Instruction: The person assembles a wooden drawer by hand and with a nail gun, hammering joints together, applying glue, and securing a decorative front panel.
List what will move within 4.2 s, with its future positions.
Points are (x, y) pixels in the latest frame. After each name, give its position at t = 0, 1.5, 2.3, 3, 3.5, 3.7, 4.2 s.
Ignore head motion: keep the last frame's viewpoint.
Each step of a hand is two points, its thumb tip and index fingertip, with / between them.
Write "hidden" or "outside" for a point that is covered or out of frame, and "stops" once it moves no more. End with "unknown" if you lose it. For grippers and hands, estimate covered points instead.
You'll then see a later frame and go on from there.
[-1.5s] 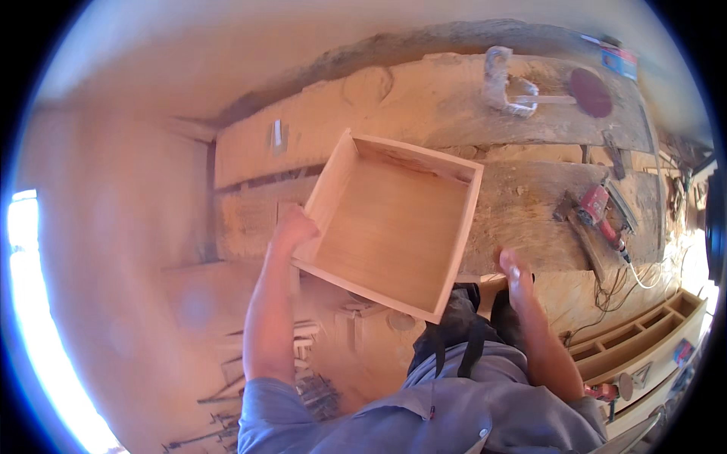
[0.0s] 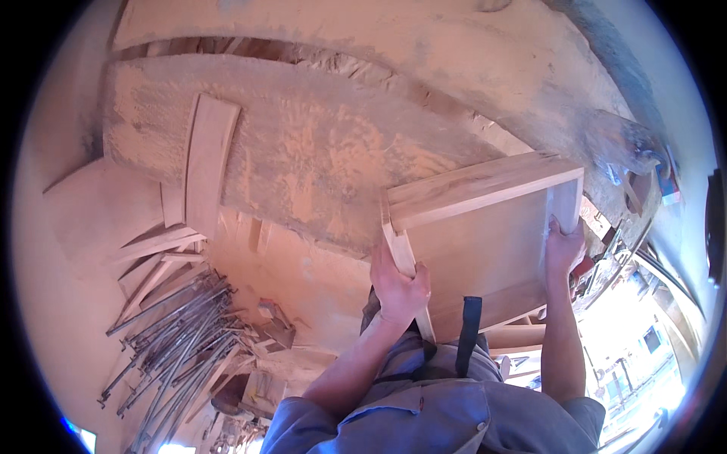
wooden drawer: (483, 244) (461, 254) (483, 278) (466, 248) (473, 264) (470, 257) (463, 255)
left hand: (414, 261)/(400, 243) (396, 280)/(380, 258) (473, 295)/(468, 299) (412, 271)/(398, 265) (408, 302)/(395, 291) (480, 284)/(474, 275) (495, 259)/(493, 252)
right hand: (553, 219)/(569, 213) (488, 337)/(497, 329) (426, 336)/(425, 326) (428, 341)/(427, 326) (438, 334)/(428, 324) (436, 332)/(428, 322) (436, 339)/(429, 331)

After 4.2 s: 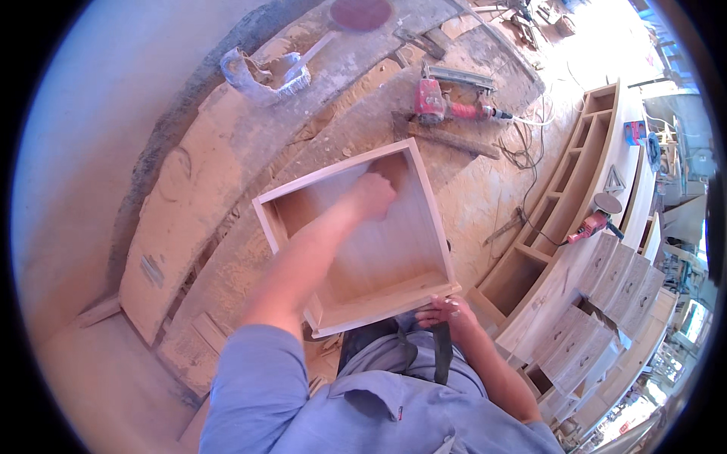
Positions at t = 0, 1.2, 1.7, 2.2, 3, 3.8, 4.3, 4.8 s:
wooden drawer: (358, 236) (341, 257) (236, 287) (244, 303) (240, 308) (244, 307) (242, 310) (324, 310)
hammer with wooden handle: (443, 136) (443, 136) (443, 136) (428, 150) (269, 184) (403, 181) (420, 199) (420, 199)
left hand: (378, 205)/(376, 203) (409, 283)/(392, 260) (180, 315)/(184, 308) (195, 270)/(204, 276) (197, 272)/(207, 273) (197, 272)/(207, 274) (196, 272)/(204, 271) (302, 313)/(283, 279)
right hand: (436, 297)/(430, 297) (454, 263)/(448, 262) (482, 163)/(481, 138) (456, 181)/(455, 174) (330, 191)/(341, 153) (403, 193)/(408, 184) (465, 218)/(468, 205) (361, 281)/(343, 266)

